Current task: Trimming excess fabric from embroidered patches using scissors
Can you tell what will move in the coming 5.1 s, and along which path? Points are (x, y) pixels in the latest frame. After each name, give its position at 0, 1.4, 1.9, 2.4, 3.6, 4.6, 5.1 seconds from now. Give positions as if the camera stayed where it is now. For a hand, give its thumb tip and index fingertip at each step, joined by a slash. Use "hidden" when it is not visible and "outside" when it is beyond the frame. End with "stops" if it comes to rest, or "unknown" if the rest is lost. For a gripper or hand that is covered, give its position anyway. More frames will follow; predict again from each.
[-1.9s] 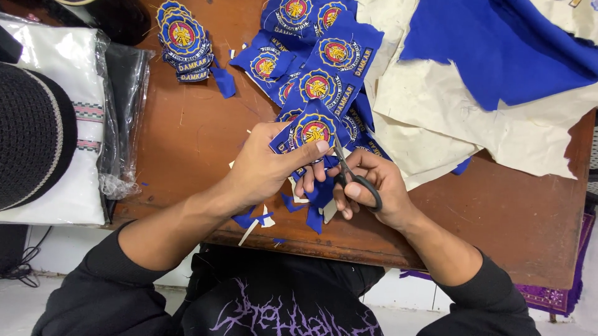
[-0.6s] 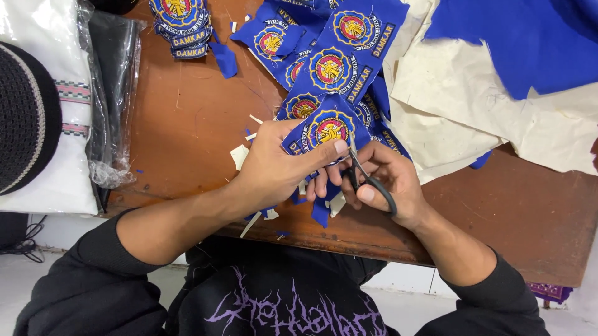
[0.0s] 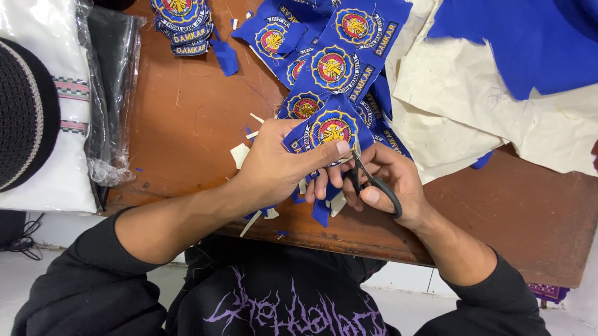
blue embroidered patch: (331, 131) (326, 131) (326, 131) (330, 139) (327, 151) stops
left hand: (349, 146)/(343, 158) (349, 144)/(340, 159) (349, 140)/(342, 158) (341, 139)/(349, 138) (340, 147)/(338, 141) (338, 148)/(339, 148) (338, 145)/(339, 147)
right hand: (363, 198)/(350, 175) (348, 191)/(344, 169) (346, 189)/(343, 167) (358, 193)/(348, 167) (350, 199)/(348, 171) stops

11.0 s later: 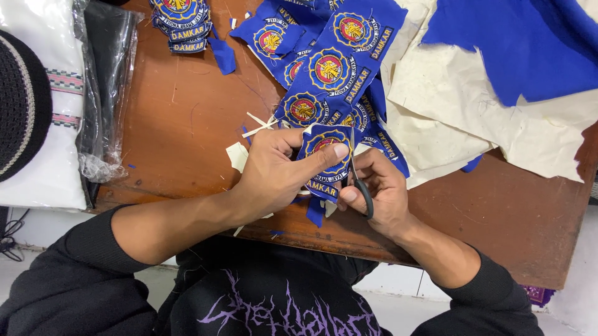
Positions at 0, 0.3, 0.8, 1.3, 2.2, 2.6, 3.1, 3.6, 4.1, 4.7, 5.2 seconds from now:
blue embroidered patch: (327, 159) (328, 161) (327, 160) (327, 158) (324, 151) (321, 148) (322, 151) stops
left hand: (338, 149)/(338, 150) (339, 150)/(339, 152) (338, 151)/(338, 152) (341, 150)/(341, 153) (337, 144)/(338, 136) (334, 141)/(335, 136) (333, 144)/(334, 141) stops

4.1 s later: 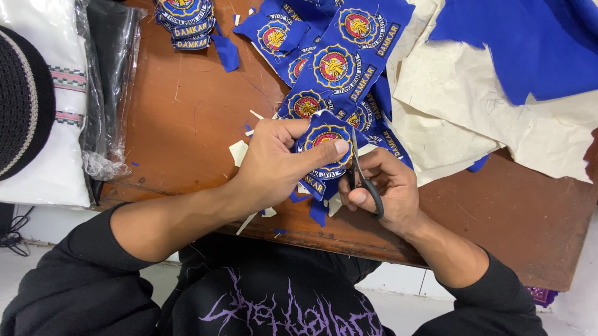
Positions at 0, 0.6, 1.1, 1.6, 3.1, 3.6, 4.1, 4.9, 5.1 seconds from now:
blue embroidered patch: (326, 149) (325, 152) (326, 152) (325, 151) (322, 143) (313, 119) (331, 149) (328, 162) (330, 163)
black-handled scissors: (360, 175) (360, 178) (360, 177) (360, 176) (359, 172) (372, 166) (395, 138) (382, 150) (384, 150)
left hand: (339, 148)/(341, 144) (338, 148)/(339, 143) (337, 148)/(339, 142) (336, 147)/(338, 143) (337, 139)/(339, 135) (328, 115)/(333, 106) (341, 154)/(356, 145) (345, 154)/(348, 149) (343, 158)/(352, 148)
right hand: (348, 194)/(349, 173) (354, 199)/(350, 175) (353, 197)/(350, 175) (352, 197)/(349, 176) (351, 193)/(349, 169) (352, 176)/(359, 148) (361, 152)/(383, 122) (354, 165)/(372, 136) (355, 163)/(373, 135)

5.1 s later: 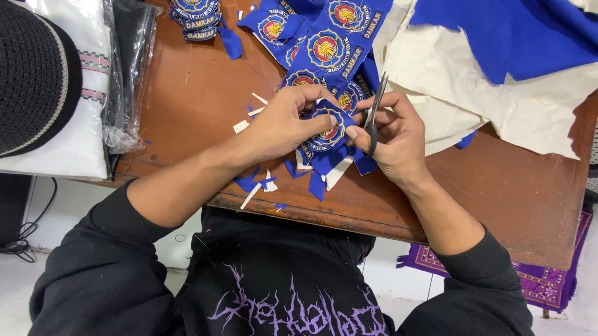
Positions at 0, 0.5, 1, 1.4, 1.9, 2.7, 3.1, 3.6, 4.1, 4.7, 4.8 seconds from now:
blue embroidered patch: (325, 129) (327, 124) (329, 127) (326, 123) (329, 127) (324, 110) (319, 100) (316, 95) (314, 96) (320, 108) (322, 107)
black-handled scissors: (373, 116) (376, 119) (365, 134) (368, 135) (373, 135) (383, 115) (378, 114) (375, 124) (369, 142) stops
left hand: (335, 120)/(343, 112) (345, 123)/(345, 114) (354, 131)/(349, 119) (345, 120)/(344, 118) (338, 123)/(342, 116) (334, 101)/(336, 98) (329, 87)/(329, 80) (327, 85)/(324, 67) (325, 90)/(311, 72) (333, 103)/(320, 88) (334, 105)/(323, 90)
right hand: (348, 129)/(363, 104) (351, 127)/(370, 101) (350, 129)/(369, 104) (351, 129)/(371, 104) (353, 130)/(374, 106) (354, 125)/(382, 89) (357, 135)/(370, 103) (366, 146)/(367, 114) (372, 162)/(355, 131) (370, 162)/(355, 120) (370, 163)/(356, 121)

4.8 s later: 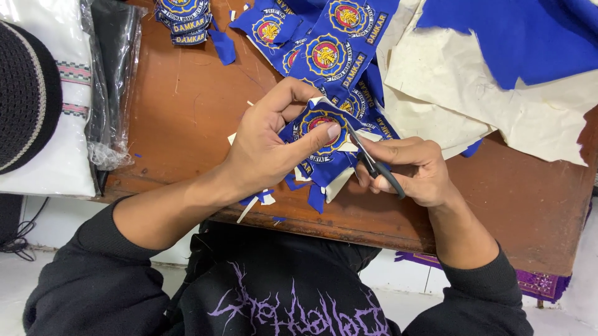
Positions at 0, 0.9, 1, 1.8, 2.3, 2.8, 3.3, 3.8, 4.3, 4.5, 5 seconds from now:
blue embroidered patch: (322, 131) (333, 120) (333, 120) (319, 128) (321, 141) (322, 140) (318, 144) (320, 145) (324, 144) (324, 143) (318, 141)
black-handled scissors: (371, 162) (375, 153) (372, 153) (362, 167) (364, 168) (362, 166) (359, 173) (357, 165) (362, 162) (364, 160) (358, 163)
left hand: (335, 129)/(323, 111) (338, 131)/(325, 116) (341, 137)/(338, 118) (336, 129)/(324, 141) (338, 140)/(322, 167) (340, 137)/(329, 162) (330, 137)/(327, 153) (341, 143)/(341, 150) (335, 144)/(337, 150) (336, 143)/(333, 153) (335, 138)/(340, 138)
right hand: (373, 185)/(359, 139) (391, 181)/(370, 138) (383, 180)/(367, 136) (364, 189)/(352, 144) (387, 190)/(348, 157) (379, 192)/(345, 151) (365, 195)/(347, 147) (363, 191)/(351, 144) (371, 187)/(353, 141) (380, 183)/(347, 141) (369, 188)/(351, 145)

